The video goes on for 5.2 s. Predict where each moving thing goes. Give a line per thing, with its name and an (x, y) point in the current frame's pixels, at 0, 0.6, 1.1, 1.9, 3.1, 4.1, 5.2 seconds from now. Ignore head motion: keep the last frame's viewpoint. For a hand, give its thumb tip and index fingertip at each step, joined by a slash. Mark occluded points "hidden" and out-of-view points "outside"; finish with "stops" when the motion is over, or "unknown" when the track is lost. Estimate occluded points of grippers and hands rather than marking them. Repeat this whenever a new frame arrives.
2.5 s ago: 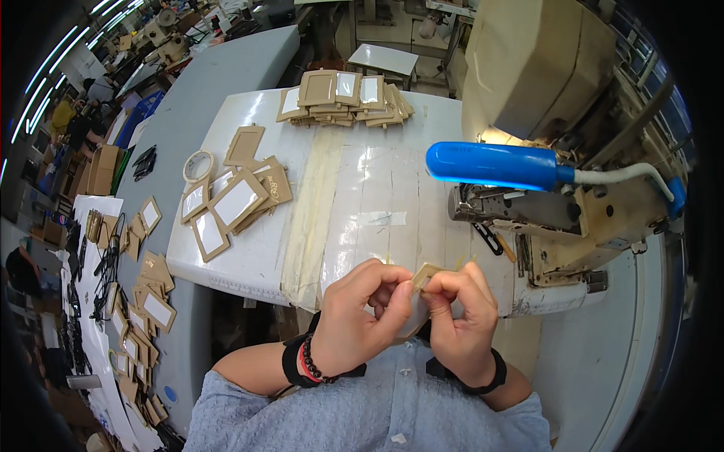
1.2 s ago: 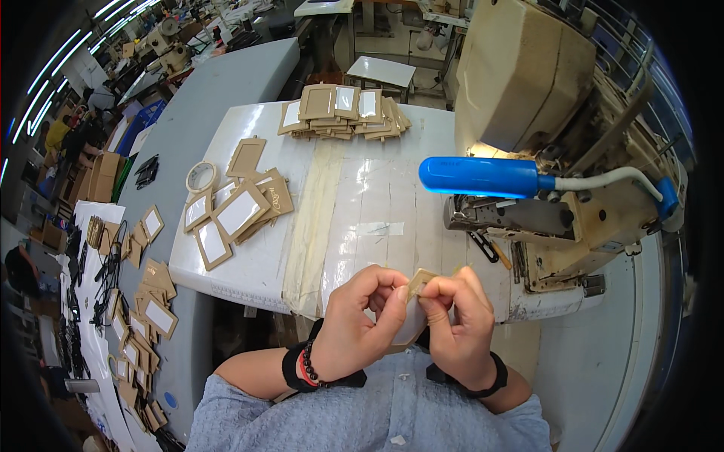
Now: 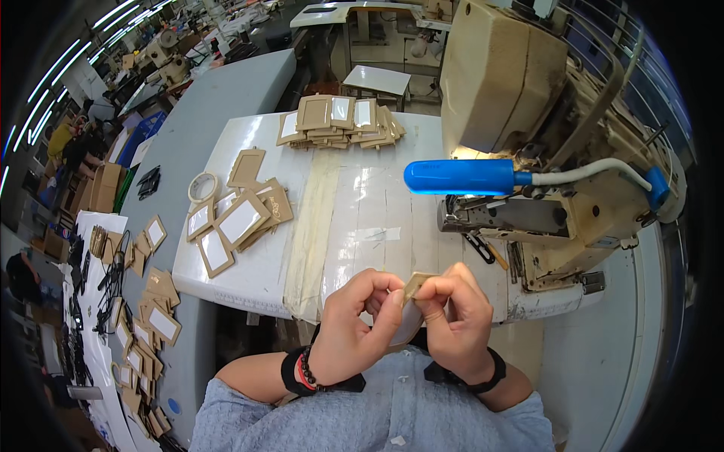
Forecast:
tan card holder with clear window: (411, 306) (410, 305) (398, 295) (399, 287) (383, 282) (377, 294) (368, 290)
left hand: (398, 298)/(399, 290) (398, 300)/(398, 290) (404, 304)/(406, 273) (396, 299)/(405, 262) (393, 292)/(401, 263) (388, 306)/(395, 273) (383, 304)/(386, 276)
right hand: (417, 294)/(422, 293) (413, 295)/(421, 295) (415, 290)/(428, 287) (437, 272)/(449, 262) (490, 262)/(483, 266) (551, 257)/(541, 266) (428, 321)/(429, 311)

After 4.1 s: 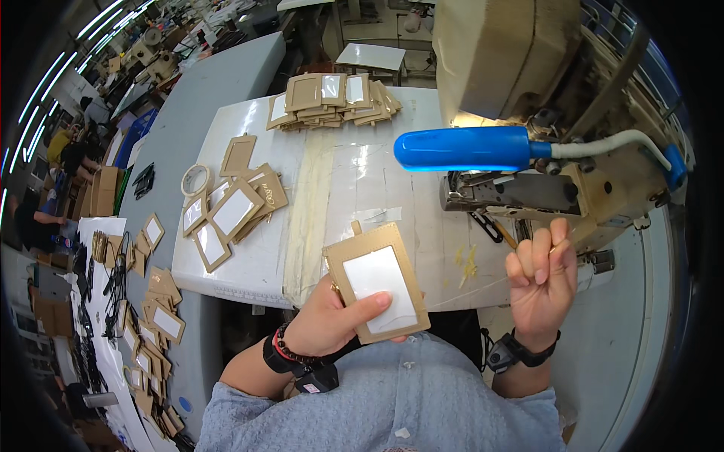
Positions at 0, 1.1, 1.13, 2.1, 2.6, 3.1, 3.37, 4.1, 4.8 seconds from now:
tan card holder with clear window: (377, 282) (367, 278) (367, 278) (375, 274) (373, 272) (379, 273) (383, 269) (389, 268) (377, 249)
left hand: (389, 296)/(395, 258) (384, 294)/(387, 262) (384, 294)/(386, 262) (400, 299)/(394, 273) (394, 297)/(393, 274) (384, 273)/(395, 268) (387, 264)/(398, 272) (391, 253)/(400, 272) (361, 257)/(377, 232)
right hand: (564, 239)/(554, 248) (433, 309)/(433, 300) (434, 309)/(433, 300) (427, 301)/(432, 298) (426, 297)/(432, 293) (418, 294)/(425, 287) (406, 297)/(412, 288) (419, 292)/(408, 283) (390, 357)/(396, 356)

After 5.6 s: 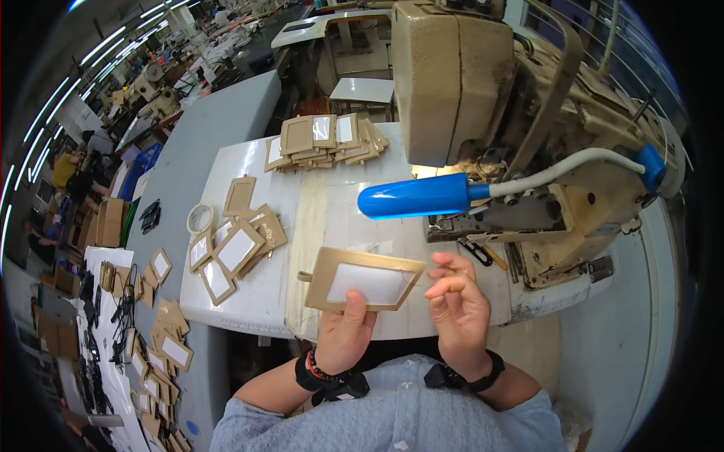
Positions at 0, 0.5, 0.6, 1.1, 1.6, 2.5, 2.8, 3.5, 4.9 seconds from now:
tan card holder with clear window: (364, 281) (395, 307) (398, 310) (404, 313) (405, 314) (405, 310) (401, 315) stops
left hand: (348, 295)/(360, 257) (383, 333)/(385, 271) (396, 326)/(396, 275) (397, 307)/(396, 286) (397, 308)/(395, 289) (402, 311)/(399, 294) (398, 307)/(393, 295) stops
right hand: (430, 297)/(428, 294) (436, 294)/(438, 293) (436, 298)/(438, 297) (429, 309)/(433, 304) (421, 306)/(429, 305) (426, 304)/(430, 301) (423, 304)/(426, 302) (420, 305)/(424, 303) (421, 310)/(426, 308)

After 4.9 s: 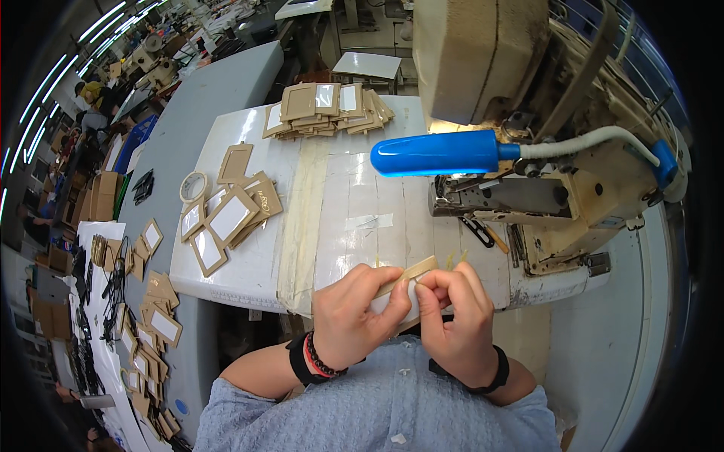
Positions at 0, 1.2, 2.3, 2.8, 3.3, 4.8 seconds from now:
tan card holder with clear window: (404, 294) (407, 286) (405, 285) (404, 281) stops

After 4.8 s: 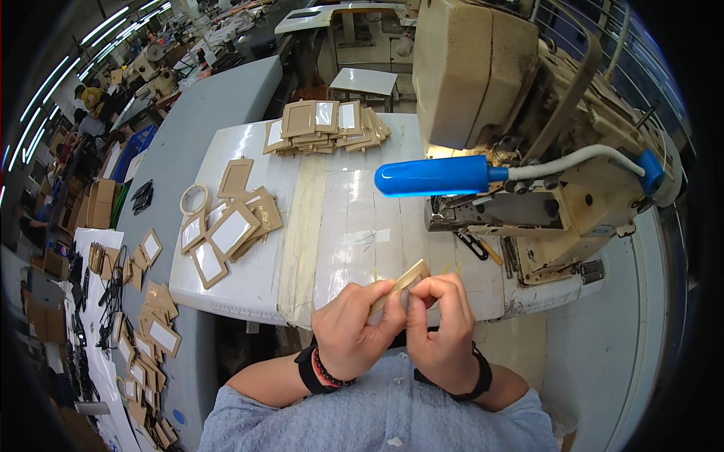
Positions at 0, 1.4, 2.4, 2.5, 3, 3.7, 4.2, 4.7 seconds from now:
tan card holder with clear window: (402, 290) (402, 290) (402, 289) (402, 289) (401, 294) (402, 302) (403, 304) (402, 310)

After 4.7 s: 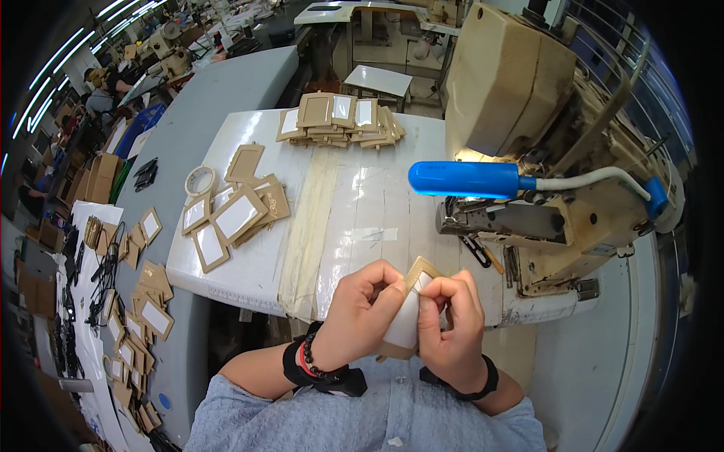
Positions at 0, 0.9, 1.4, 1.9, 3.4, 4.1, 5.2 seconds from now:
tan card holder with clear window: (409, 308) (421, 299) (423, 298) (417, 298) (409, 281) (394, 327) (393, 343)
left hand: (400, 286)/(404, 293) (407, 295)/(403, 300) (412, 294)/(406, 297) (405, 288)/(401, 290) (405, 302)/(406, 263) (393, 318)/(391, 313) (395, 335)/(391, 331)
right hand: (425, 297)/(429, 292) (424, 301)/(430, 295) (429, 295)/(437, 291) (424, 293)/(436, 291) (433, 271)/(442, 265) (426, 314)/(428, 313) (453, 300)/(446, 307)

